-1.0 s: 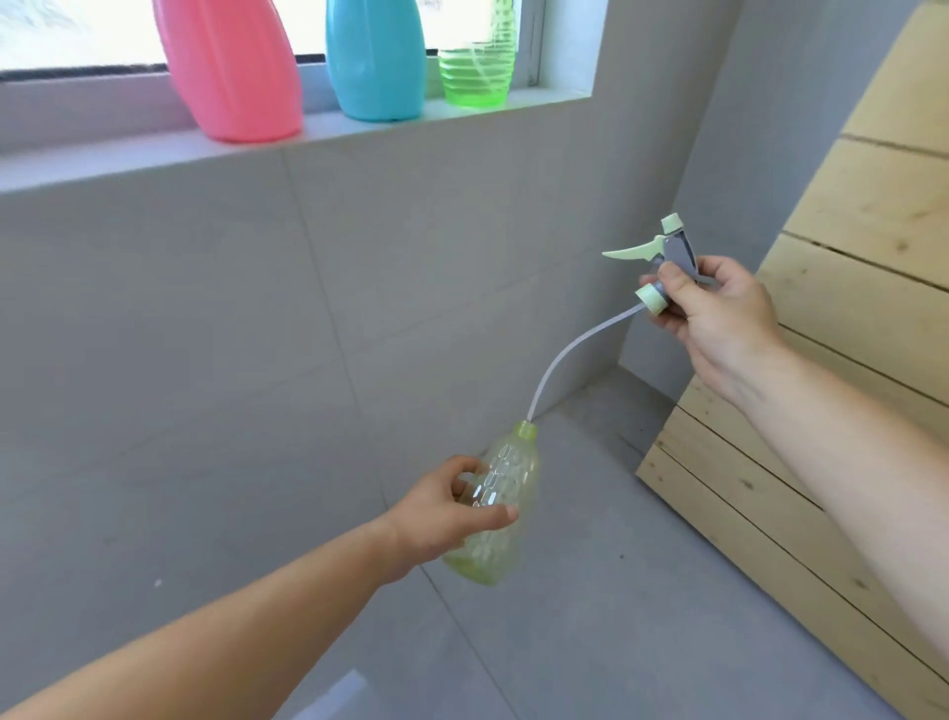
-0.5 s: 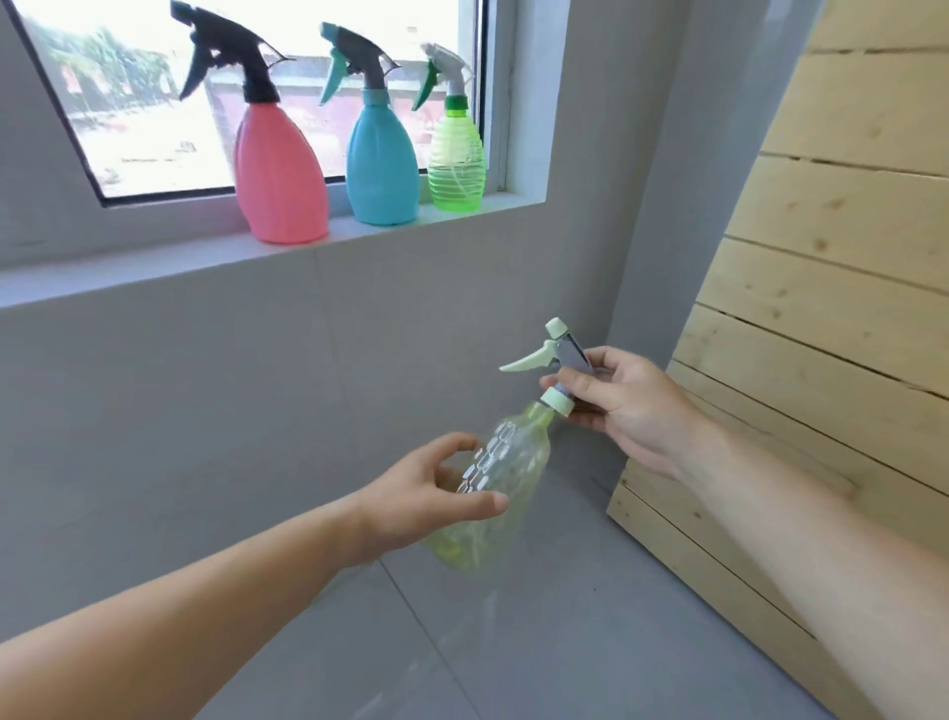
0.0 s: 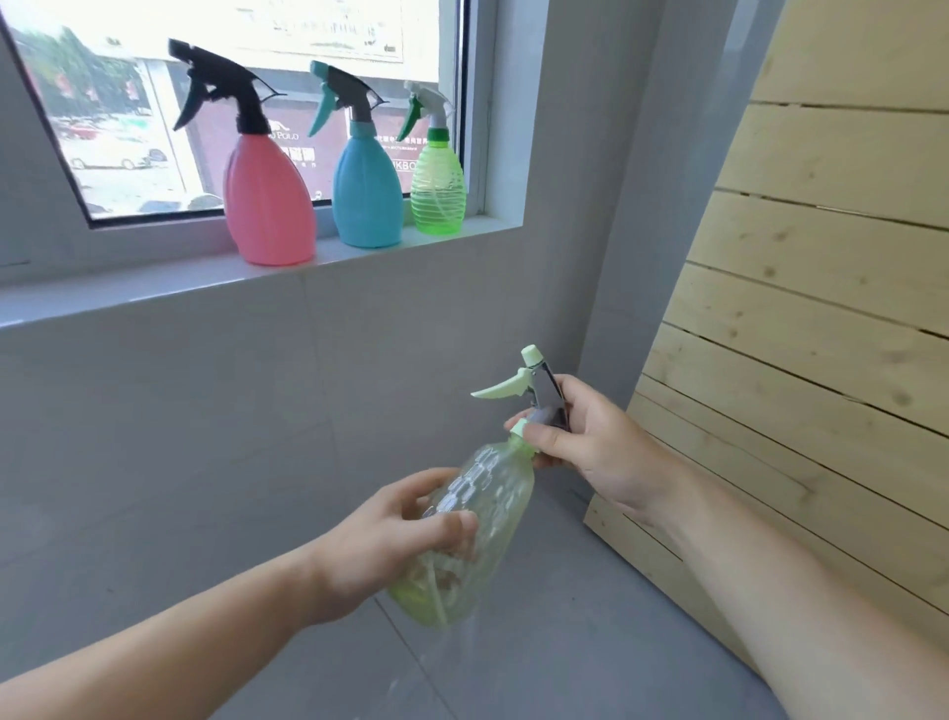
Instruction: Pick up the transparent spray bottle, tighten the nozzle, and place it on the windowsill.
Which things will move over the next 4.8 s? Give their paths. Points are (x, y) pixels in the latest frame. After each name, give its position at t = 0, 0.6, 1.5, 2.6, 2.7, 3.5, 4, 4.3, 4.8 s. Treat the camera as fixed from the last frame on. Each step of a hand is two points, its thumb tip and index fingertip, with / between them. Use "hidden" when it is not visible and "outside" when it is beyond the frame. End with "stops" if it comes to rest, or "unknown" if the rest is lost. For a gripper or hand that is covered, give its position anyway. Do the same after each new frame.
transparent yellow-green spray bottle: (469, 531) (464, 548) (469, 523) (474, 511) (474, 506) (473, 509) (434, 436) (335, 339) (118, 198)
gray and pale green spray nozzle with tube: (541, 389) (545, 399) (540, 394) (549, 395) (548, 389) (524, 376) (423, 296) (282, 183) outside
left hand: (480, 523)/(494, 494) (466, 523)/(484, 534) (493, 527)/(476, 472) (502, 534)/(481, 460) (500, 531)/(480, 456) (498, 532)/(486, 464) (441, 407)/(429, 388) (321, 338)/(318, 303) (114, 192)/(81, 166)
right hand: (528, 425)/(522, 403) (527, 445)/(520, 416) (513, 423)/(513, 415) (511, 413)/(522, 416) (518, 411)/(521, 417) (517, 420)/(503, 412) (488, 406)/(481, 392) (362, 353)/(356, 316) (128, 206)/(157, 162)

